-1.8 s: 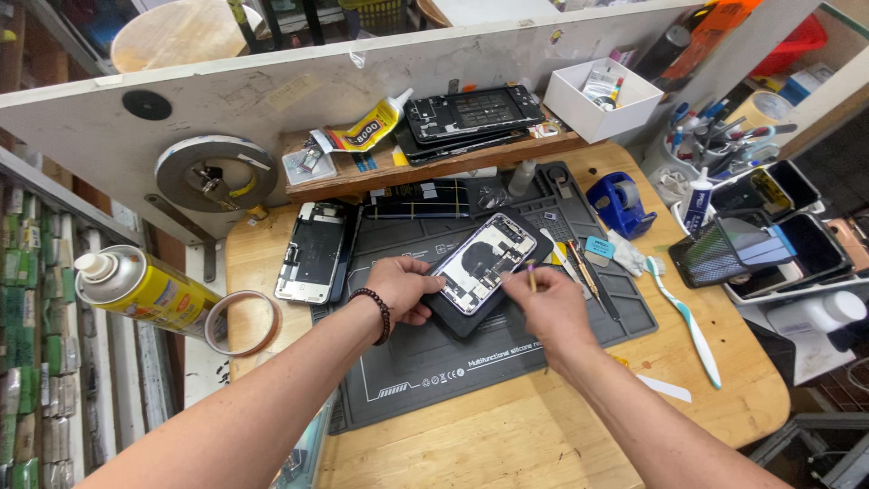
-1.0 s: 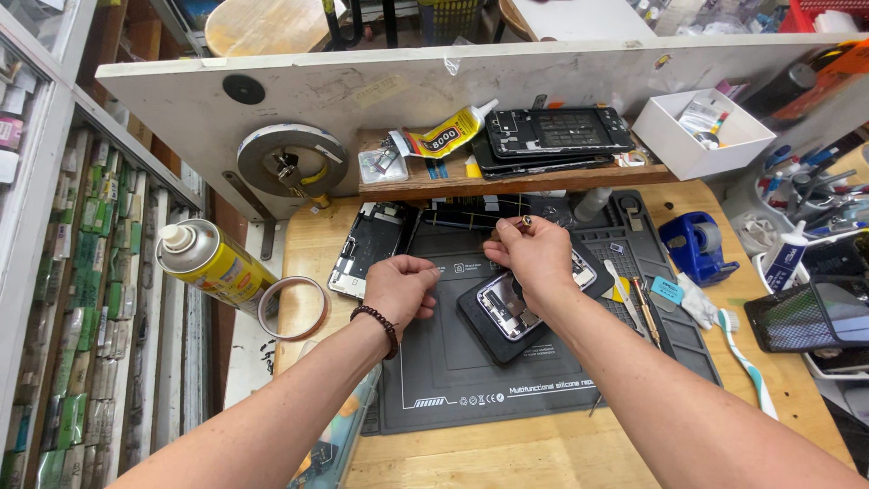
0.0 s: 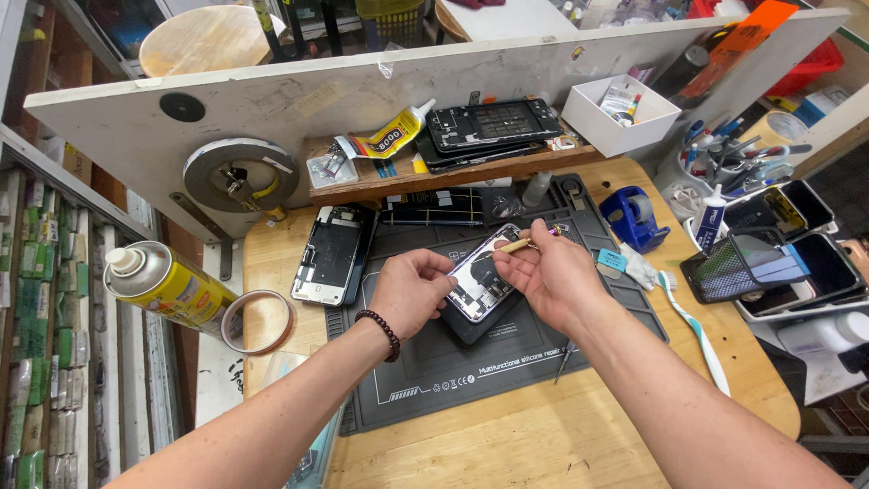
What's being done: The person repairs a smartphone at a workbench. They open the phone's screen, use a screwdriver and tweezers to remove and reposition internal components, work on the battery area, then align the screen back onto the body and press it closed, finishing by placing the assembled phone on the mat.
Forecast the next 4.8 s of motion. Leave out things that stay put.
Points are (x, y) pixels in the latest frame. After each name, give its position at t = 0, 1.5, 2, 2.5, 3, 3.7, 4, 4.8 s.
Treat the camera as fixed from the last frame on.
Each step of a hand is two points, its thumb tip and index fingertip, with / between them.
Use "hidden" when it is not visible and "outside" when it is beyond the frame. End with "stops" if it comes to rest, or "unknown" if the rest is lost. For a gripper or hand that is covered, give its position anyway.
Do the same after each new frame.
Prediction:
gold precision screwdriver: (520, 243) (512, 238) (509, 238) (510, 238) (512, 237) (513, 238) (521, 239) (522, 266)
left hand: (454, 280)/(453, 273) (470, 280)/(463, 279) (470, 279)/(465, 280) (472, 280)/(465, 279) (474, 280)/(467, 279) (473, 279)/(463, 284) (459, 286)/(450, 269) (482, 345)/(442, 263)
right hand: (540, 222)/(522, 237) (507, 233)/(524, 220) (500, 235)/(536, 193) (499, 236)/(535, 197) (503, 234)/(537, 197) (506, 237)/(540, 199) (510, 237)/(547, 199) (505, 270)/(538, 228)

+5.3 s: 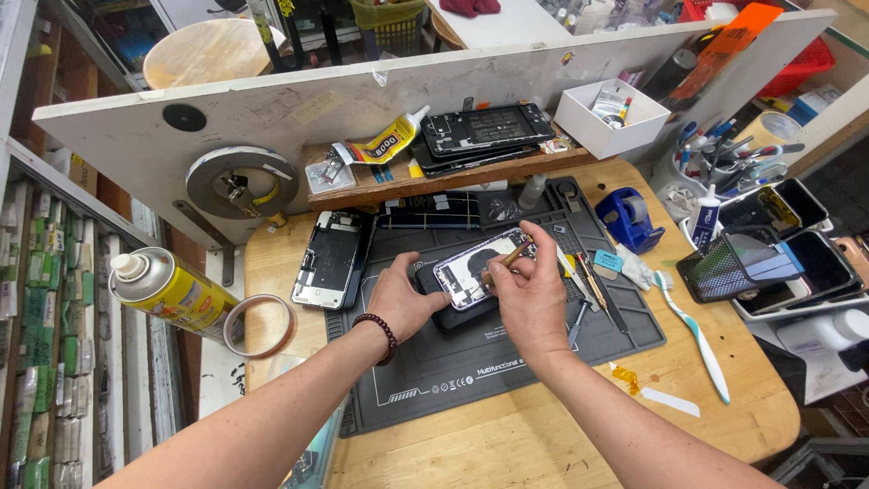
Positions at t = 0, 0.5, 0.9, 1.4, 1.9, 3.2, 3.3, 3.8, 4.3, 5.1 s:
gold precision screwdriver: (506, 262) (502, 257) (496, 256) (475, 226) (467, 232) hidden hidden hidden hidden hidden
left hand: (449, 300)/(413, 254) (439, 273)/(426, 267) (439, 274)/(427, 272) (442, 274)/(431, 270) stops
right hand: (493, 265)/(521, 225) (488, 263)/(518, 221) (485, 260)/(515, 219) (464, 235)/(490, 189) (456, 243)/(471, 197) (442, 244)/(437, 210) (445, 237)/(437, 206) (449, 233)/(439, 205) (444, 237)/(441, 212) (442, 243)/(436, 209)

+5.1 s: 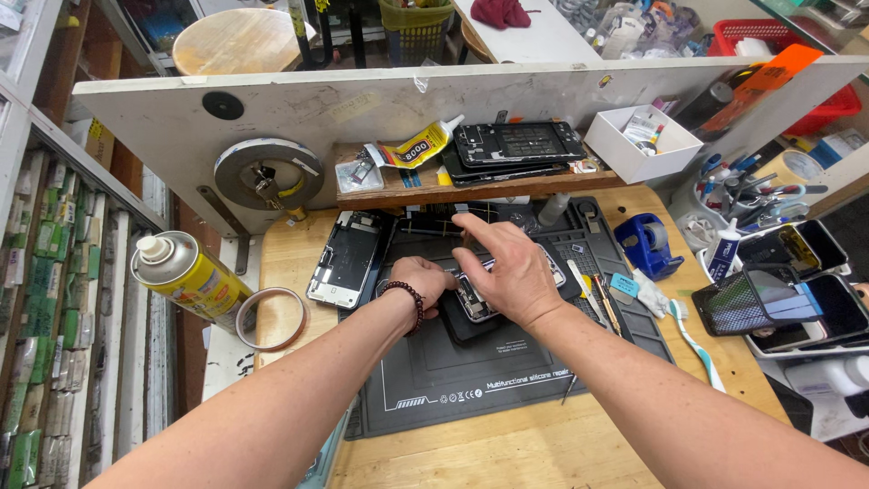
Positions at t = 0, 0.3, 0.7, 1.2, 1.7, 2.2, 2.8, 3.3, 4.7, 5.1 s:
gold precision screwdriver: hidden hidden hidden (469, 244) (462, 248) (561, 234) (545, 313) (538, 314) (548, 322) (544, 324)
left hand: (459, 282)/(442, 278) (460, 278)/(440, 279) (460, 281)/(442, 280) (460, 283)/(443, 278) (459, 283)/(442, 279) (454, 284)/(441, 278) (489, 348)/(463, 297) (491, 352)/(464, 291) (493, 351)/(462, 284) (493, 352)/(459, 283)
right hand: (460, 253)/(458, 219) (445, 260)/(438, 230) (450, 259)/(447, 224) (457, 260)/(465, 217) (456, 259)/(457, 218) (539, 246)/(553, 239) (512, 315)/(521, 324) (509, 317)/(517, 328) (538, 308)/(537, 311) (540, 311)/(557, 285)

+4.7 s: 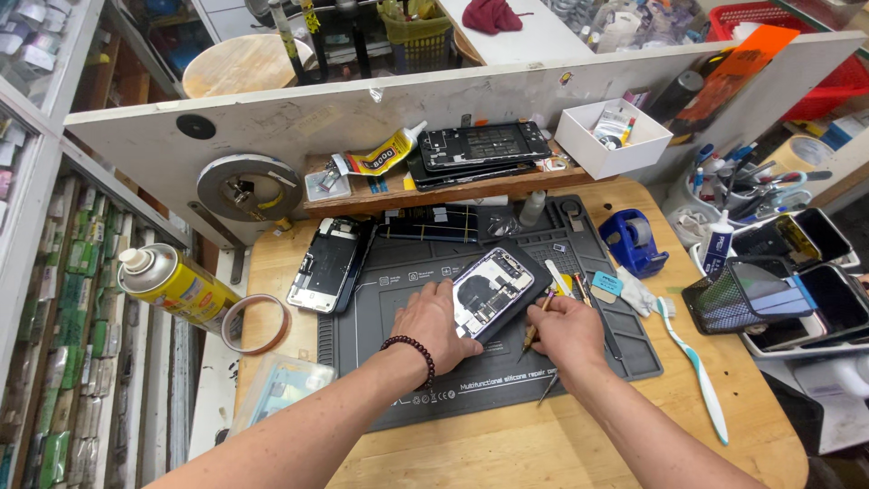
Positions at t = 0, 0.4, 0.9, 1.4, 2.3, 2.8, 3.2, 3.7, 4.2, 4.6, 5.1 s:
black rectangular support pad: (498, 302) (498, 300) (497, 303) (480, 311) stops
black phone battery: hidden hidden hidden hidden hidden (444, 234) (465, 271) (480, 282) (482, 279) (481, 290) (481, 292)
left hand: (479, 354)/(448, 287) (479, 354)/(445, 287) (478, 355)/(445, 284) (444, 304)/(438, 286) (414, 248)/(410, 216) (422, 243)/(423, 238) (455, 278)/(458, 277) (465, 289)/(467, 280) (469, 284)/(471, 275) (466, 294)/(466, 284) (467, 298)/(468, 286)
right hand: (529, 309)/(530, 313) (530, 312)/(550, 286) (538, 309)/(553, 272) (497, 321)/(502, 327) (540, 306)/(534, 317) (560, 302)/(553, 313) (544, 303)/(537, 312) (516, 309)/(515, 312) (516, 304)/(516, 308) (499, 307)/(505, 310) (492, 309)/(505, 311)

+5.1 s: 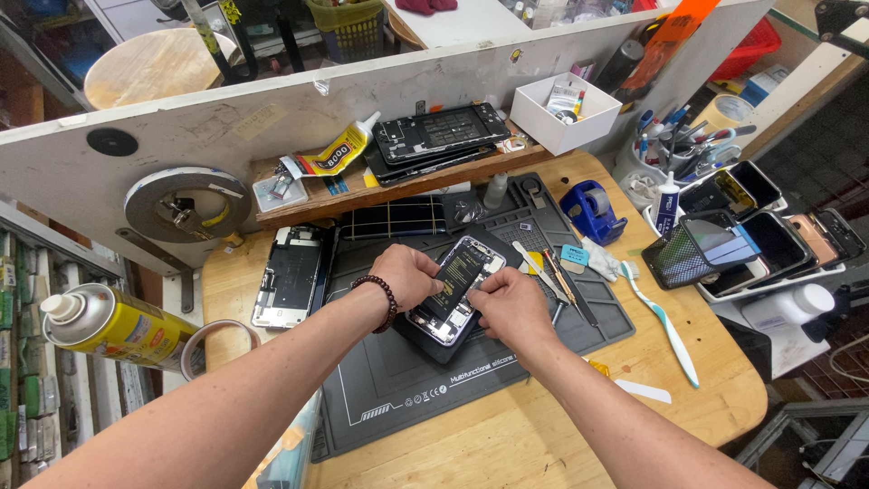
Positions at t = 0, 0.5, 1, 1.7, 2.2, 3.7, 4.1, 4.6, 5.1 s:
opened smartphone body: (456, 291) (456, 291) (456, 291) (456, 291) (459, 292) (469, 281) (448, 282) (516, 264) (494, 263)
black rectangular support pad: (456, 300) (456, 300) (456, 300) (456, 300) (456, 300) (456, 300) (456, 300) (458, 296) (438, 294)
black phone battery: (455, 280) (455, 280) (455, 281) (455, 282) (455, 283) (461, 279) (446, 289) (507, 264) (487, 266)
left hand: (441, 288)/(441, 275) (442, 287)/(441, 274) (442, 291)/(440, 272) (442, 291)/(439, 269) (440, 292)/(438, 270) (462, 279)/(457, 279) (428, 267)/(430, 260) (461, 331)/(416, 274) (408, 355)/(385, 261)
right hand: (467, 295)/(480, 295) (464, 300)/(481, 296) (463, 303)/(482, 299) (461, 302)/(480, 300) (463, 304)/(483, 307) (477, 272)/(471, 267) (461, 301)/(463, 278) (527, 280)/(526, 257) (507, 281)/(504, 258)

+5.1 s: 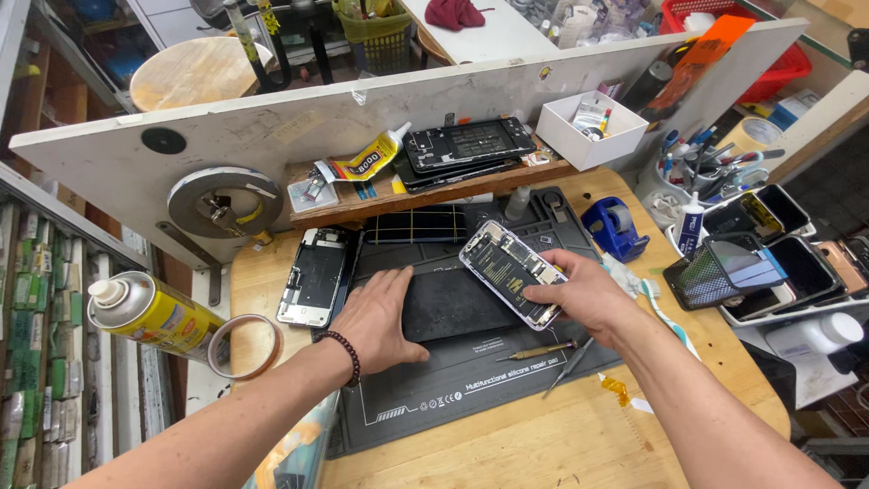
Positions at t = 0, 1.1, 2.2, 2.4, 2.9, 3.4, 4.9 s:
opened smartphone body: (513, 274) (465, 317) (458, 321) (457, 318) (460, 314) (462, 314) (444, 313)
black rectangular support pad: (456, 302) (462, 320) (462, 320) (462, 320) (462, 320) (462, 320) (450, 314)
black phone battery: (505, 277) (460, 326) (458, 328) (457, 326) (461, 322) (462, 322) (445, 321)
left hand: (423, 360)/(405, 267) (432, 361)/(423, 277) (444, 259)/(441, 260) (419, 256)/(418, 256) (404, 299)/(402, 302) (431, 311)/(427, 316) (404, 331)/(404, 332)
right hand: (524, 293)/(523, 269) (493, 328)/(503, 273) (489, 329)/(502, 277) (490, 329)/(503, 278) (506, 315)/(513, 282) (506, 315)/(511, 280) (458, 373)/(486, 285)

